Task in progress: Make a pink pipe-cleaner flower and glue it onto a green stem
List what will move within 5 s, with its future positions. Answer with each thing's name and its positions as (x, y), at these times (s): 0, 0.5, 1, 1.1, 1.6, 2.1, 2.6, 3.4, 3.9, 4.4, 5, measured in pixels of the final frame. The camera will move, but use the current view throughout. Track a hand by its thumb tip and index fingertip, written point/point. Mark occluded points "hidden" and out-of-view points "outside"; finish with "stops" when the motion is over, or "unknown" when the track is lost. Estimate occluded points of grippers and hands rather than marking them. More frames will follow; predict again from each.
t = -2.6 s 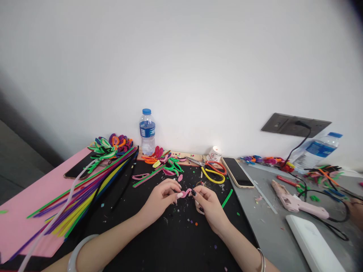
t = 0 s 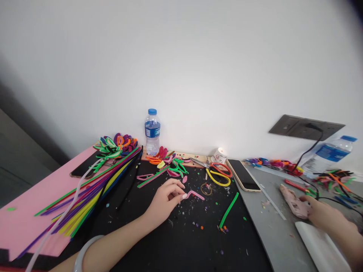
short bent pink pipe cleaner: (193, 193) (193, 193) (195, 197) (195, 198) (196, 200) (192, 191) (184, 184) stops
pale pink hot glue gun: hidden hidden (230, 183) (221, 184) (210, 193) (217, 191) (209, 196) stops
left hand: (186, 195)/(184, 200) (186, 195)/(183, 200) (185, 199)/(185, 204) (185, 200)/(185, 204) (190, 204)/(191, 207) (183, 194)/(185, 197) (176, 187)/(180, 188) stops

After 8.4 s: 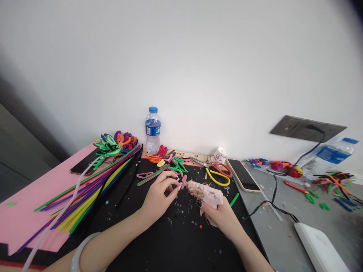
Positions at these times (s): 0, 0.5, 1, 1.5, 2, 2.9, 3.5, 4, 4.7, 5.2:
right hand: (201, 204)/(196, 198) (200, 204)/(195, 195) (200, 205)/(194, 195) (201, 204)/(195, 197) (200, 207)/(193, 194) (201, 208)/(193, 198) (202, 208)/(194, 202) (203, 204)/(196, 195) (202, 204)/(196, 194) (203, 202)/(205, 208)

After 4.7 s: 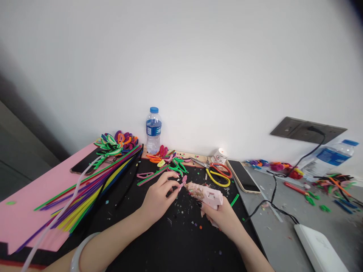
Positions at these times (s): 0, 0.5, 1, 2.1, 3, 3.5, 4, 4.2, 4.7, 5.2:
short bent pink pipe cleaner: (184, 184) (184, 183) (188, 186) (189, 187) (193, 195) (193, 196) (192, 197) (192, 198) (192, 200) (191, 202)
pale pink hot glue gun: (208, 196) (212, 194) (253, 182) hidden (280, 196) stops
left hand: (177, 188)/(179, 188) (178, 185)/(179, 187) (181, 185)/(180, 188) (182, 187)/(180, 190) (186, 195)/(185, 198) (186, 197)/(185, 200) (187, 199)/(185, 202) (186, 198)/(186, 203) (184, 199)/(185, 204) (184, 201)/(186, 205)
right hand: (202, 204)/(196, 195) (203, 202)/(205, 209) (249, 190)/(248, 186) unknown

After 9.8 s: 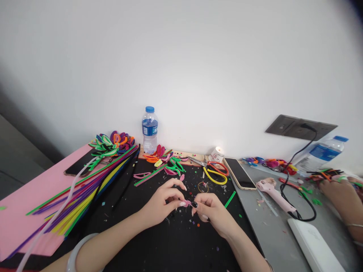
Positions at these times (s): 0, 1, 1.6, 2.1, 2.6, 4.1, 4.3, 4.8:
short bent pink pipe cleaner: (188, 203) (188, 207) (187, 212) (188, 210) (190, 198) stops
left hand: (185, 203)/(185, 207) (186, 206)/(186, 211) (186, 211)/(187, 215) (187, 208)/(187, 213) (185, 198)/(186, 196) (186, 197)/(185, 200) (185, 196)/(185, 197) (185, 195)/(183, 198)
right hand: (193, 203)/(195, 214) (193, 205)/(196, 214) (192, 209)/(195, 215) (191, 207)/(195, 214) (195, 193)/(195, 204) (192, 195)/(192, 205) (193, 194)/(192, 205) (192, 195)/(191, 197)

